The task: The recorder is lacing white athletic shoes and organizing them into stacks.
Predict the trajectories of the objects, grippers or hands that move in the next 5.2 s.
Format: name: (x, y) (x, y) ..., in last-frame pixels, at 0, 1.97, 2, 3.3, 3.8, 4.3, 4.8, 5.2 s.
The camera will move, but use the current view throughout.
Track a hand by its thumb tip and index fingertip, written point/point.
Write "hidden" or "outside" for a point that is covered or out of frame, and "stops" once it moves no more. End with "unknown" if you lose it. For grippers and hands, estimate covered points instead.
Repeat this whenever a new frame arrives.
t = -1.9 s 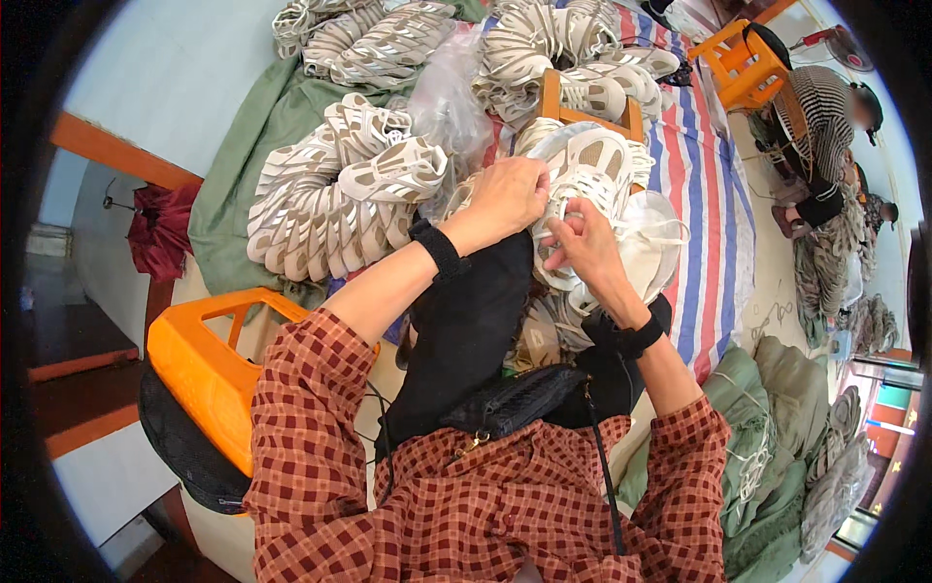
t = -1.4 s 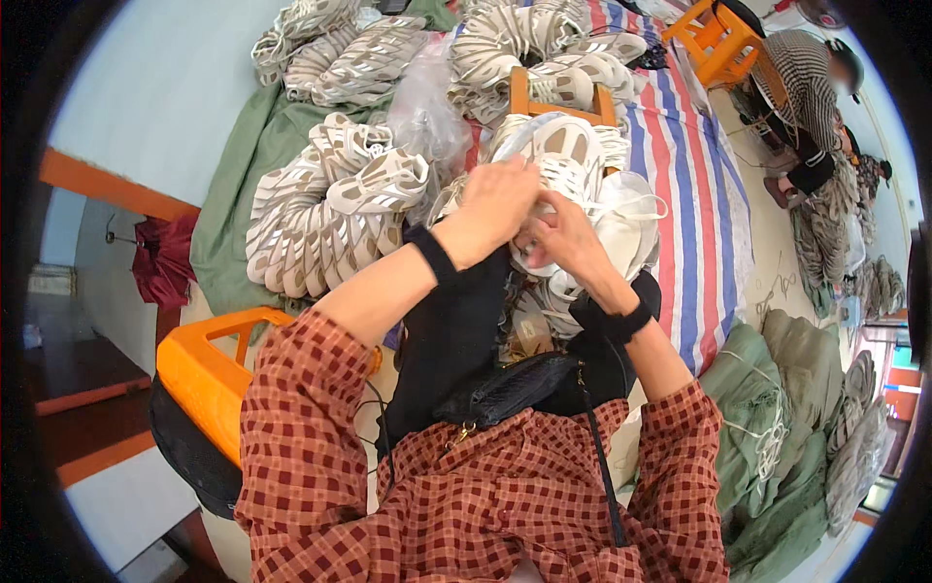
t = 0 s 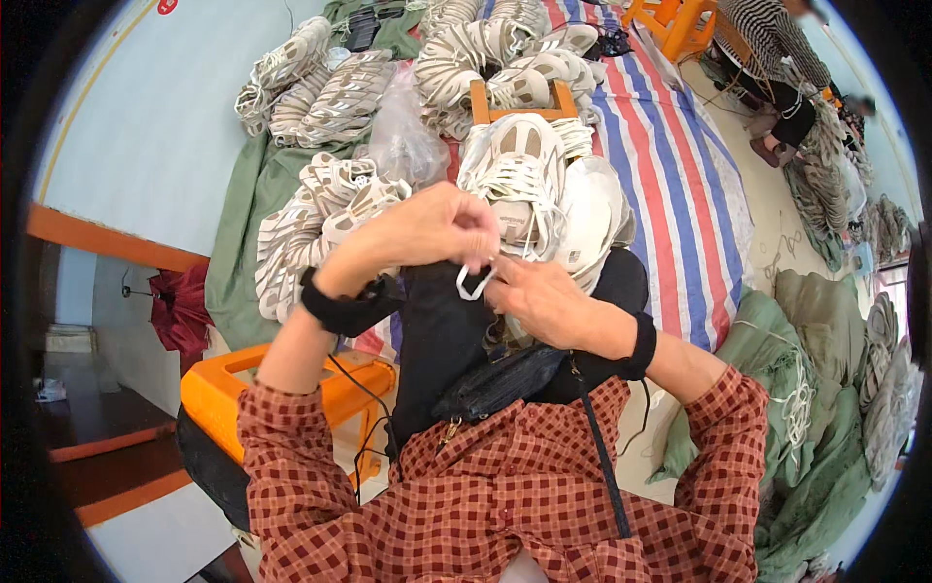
left hand: (487, 248)/(486, 248) (539, 248)/(542, 257) (539, 245)/(544, 255) (326, 86)/(340, 65) (449, 179)/(459, 179) (524, 242)/(532, 242) (495, 247)/(502, 250) (460, 200)/(458, 195)
right hand: (512, 304)/(505, 297) (559, 222)/(566, 218) (564, 227)/(571, 224) (629, 207)/(638, 213) (622, 194)/(613, 196) (552, 223)/(555, 225) (549, 202)/(553, 198) (487, 214)/(496, 209)

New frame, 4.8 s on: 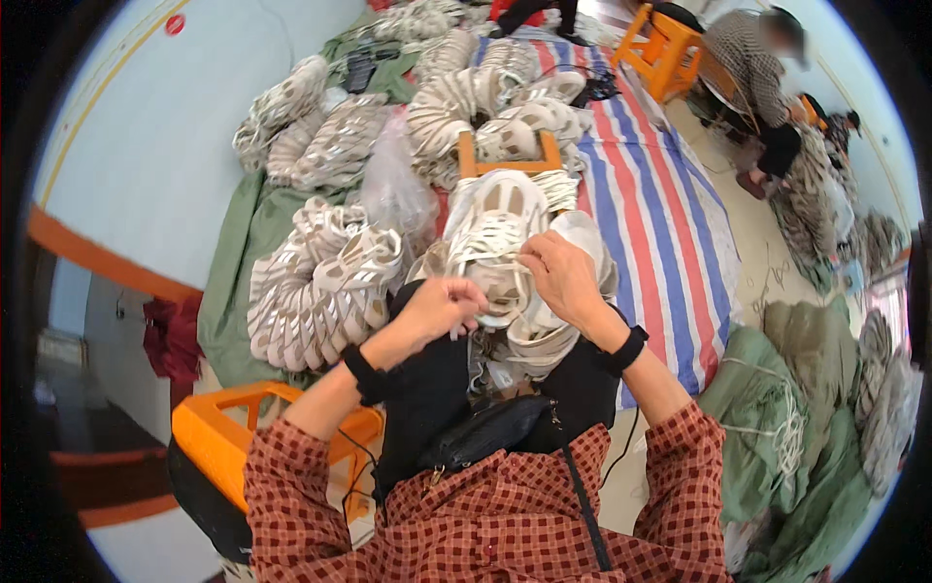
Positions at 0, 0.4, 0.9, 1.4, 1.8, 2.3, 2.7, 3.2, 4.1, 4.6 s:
bundle of white shoe uppers: (550, 313) (550, 313) (550, 313) (550, 313) (550, 313) (550, 313) (550, 313) (550, 313) (550, 313) (556, 294)
left hand: (475, 303)/(483, 306) (442, 256)/(441, 252) (458, 257)/(455, 251) (464, 265)/(459, 254) (465, 274)/(471, 260) (463, 352)/(463, 349) (469, 261)/(460, 254) (470, 279)/(469, 269) (534, 325)/(530, 329) (477, 270)/(463, 226)
right hand: (528, 258)/(532, 254) (468, 270)/(478, 265) (475, 271)/(479, 266) (527, 283)/(538, 268) (527, 289)/(520, 271) (497, 356)/(496, 349) (465, 303)/(459, 306) (513, 278)/(517, 272) (534, 258)/(548, 263) (544, 349)/(537, 340)

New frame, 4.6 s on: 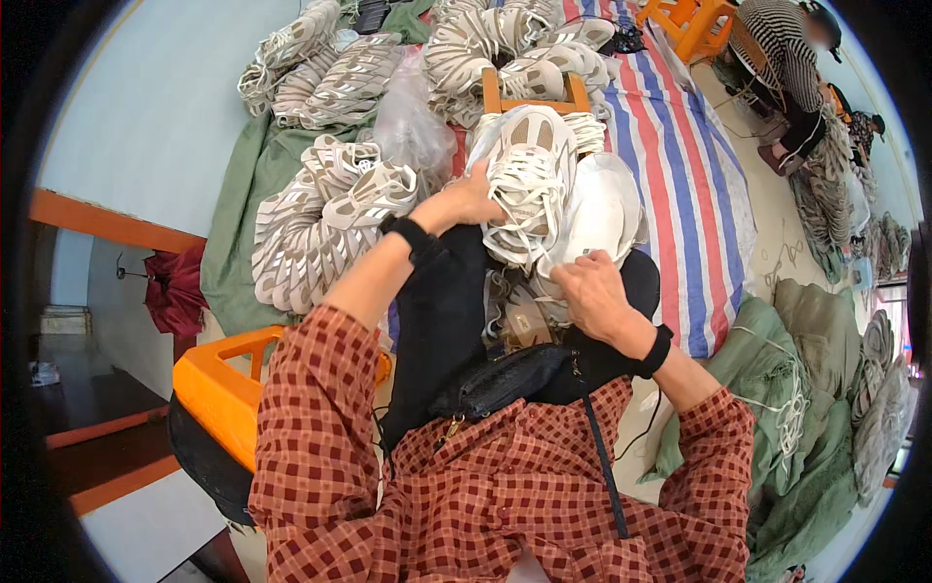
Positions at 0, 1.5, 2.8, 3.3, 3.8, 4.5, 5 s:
bundle of white shoe uppers: (590, 236) (546, 205) (573, 213) (573, 218) (575, 232) (595, 230) (602, 240)
white and beige shoe upper: hidden hidden (525, 181) (526, 181) (510, 170) (524, 172) (526, 180)
left hand: (501, 208)/(488, 162) (496, 219)/(467, 214) (442, 183)/(435, 179) (507, 196)/(482, 145) (472, 208)/(460, 173) (494, 206)/(484, 193) (488, 222)/(475, 200)
right hand: (568, 294)/(562, 284) (574, 289)/(570, 281) (579, 272)/(592, 243) (578, 268)/(591, 244) (595, 259)/(615, 236) (619, 247)/(634, 222) (599, 117)/(602, 116)

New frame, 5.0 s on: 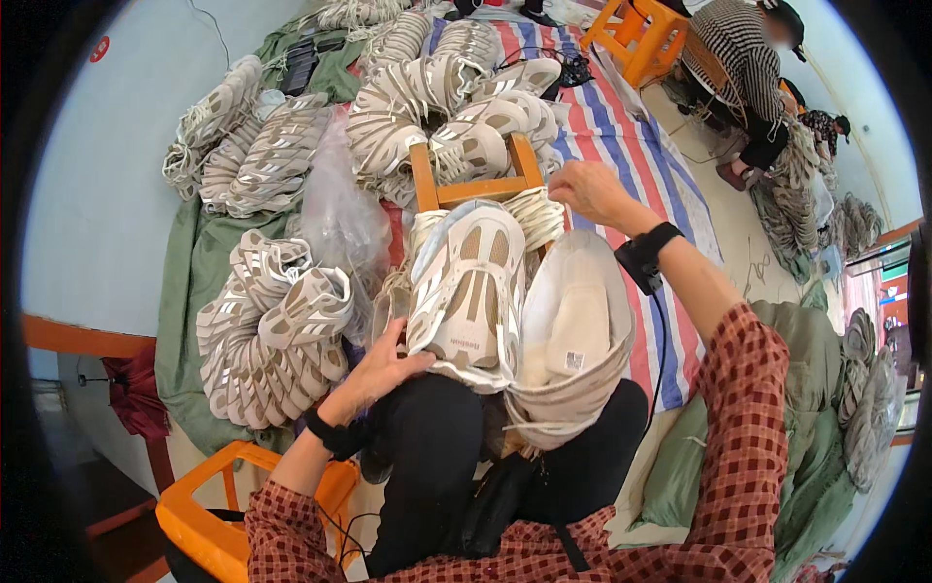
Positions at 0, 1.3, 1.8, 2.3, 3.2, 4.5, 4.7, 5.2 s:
white shoelace: (542, 207) (449, 553) (422, 528) (454, 392) (490, 261) (479, 263) (474, 260) (481, 262)
left hand: (434, 357)/(417, 319) (123, 405)/(125, 362) unknown
right hand: (554, 194)/(557, 191) (733, 532)/(722, 526) (776, 432)/(788, 401) (660, 397)/(647, 394) (514, 272)/(512, 264) (491, 265)/(499, 263) (486, 263)/(489, 257) (488, 272)/(496, 270)

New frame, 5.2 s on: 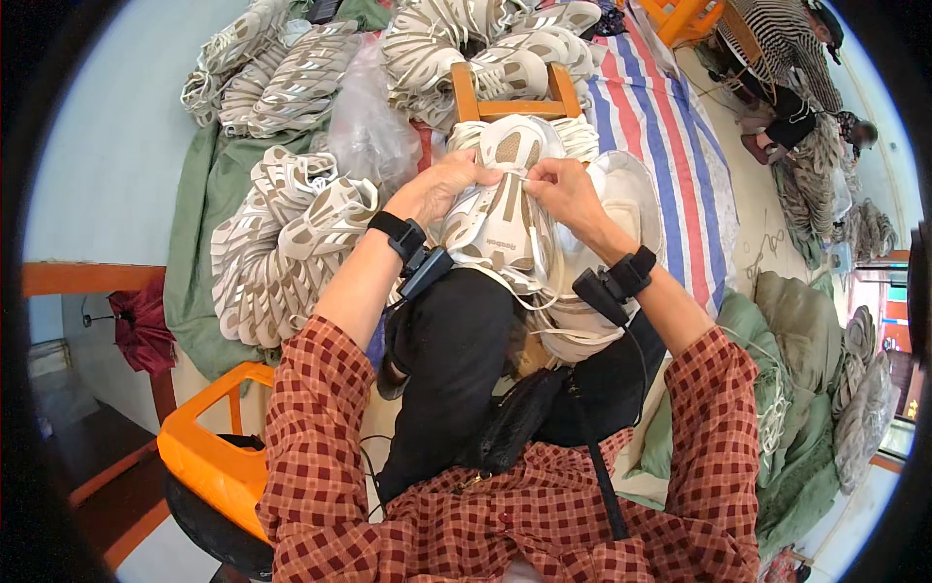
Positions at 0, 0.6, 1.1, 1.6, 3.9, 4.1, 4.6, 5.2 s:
white shoelace: (517, 175) (511, 174) (513, 176) (509, 173) (646, 408) (488, 124) (636, 407) (519, 173)
right hand: (523, 184)/(530, 185) (521, 174)/(531, 181) (521, 188)/(529, 192) (523, 189)/(541, 198) (838, 386)/(847, 363) (840, 393)/(845, 377) (834, 312)/(827, 294) (555, 181)/(554, 178)

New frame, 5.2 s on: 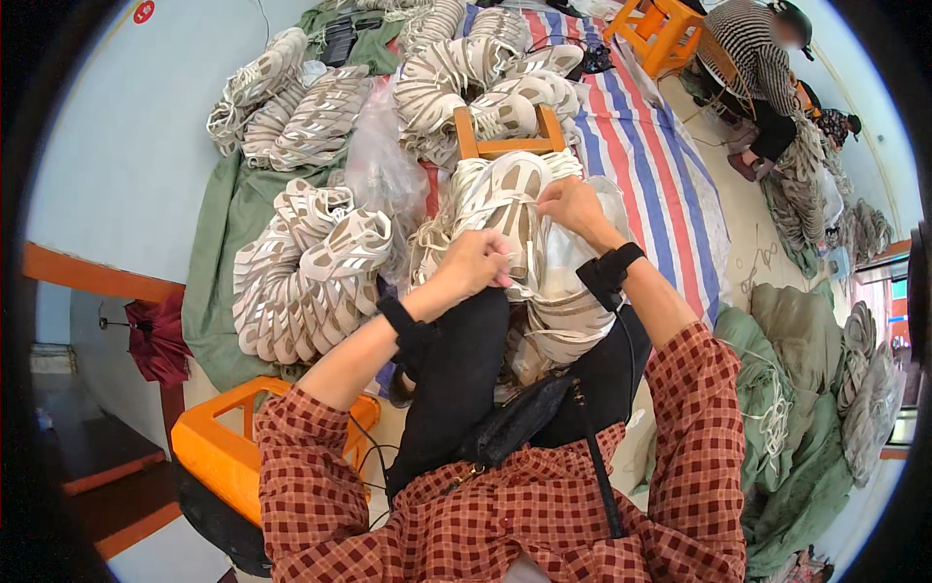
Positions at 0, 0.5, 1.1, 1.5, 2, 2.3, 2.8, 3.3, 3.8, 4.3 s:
bundle of white shoe uppers: (575, 277) (575, 277) (575, 277) (575, 277) (575, 277) (575, 277) (575, 277) (592, 284) (600, 268) (600, 268)
white shoelace: (513, 201) (507, 203) (513, 204) (488, 204) (499, 190) (499, 192) (521, 207) (539, 221) stops
left hand: (507, 259)/(509, 261) (544, 252)/(541, 253) (532, 232)/(532, 228) (471, 196)/(463, 198) (490, 180)/(478, 180) (490, 188)/(479, 190) (495, 191)/(487, 193) (506, 219)/(502, 209) (507, 202)/(505, 201) (494, 230)/(494, 213)
right hand: (544, 207)/(544, 205) (534, 212)/(535, 208) (537, 213)/(540, 206) (505, 207)/(506, 193) (511, 194)/(519, 199) (512, 193)/(517, 198) (544, 274)/(551, 261) (583, 311)/(592, 312) (505, 252)/(503, 244) (514, 252)/(510, 242)

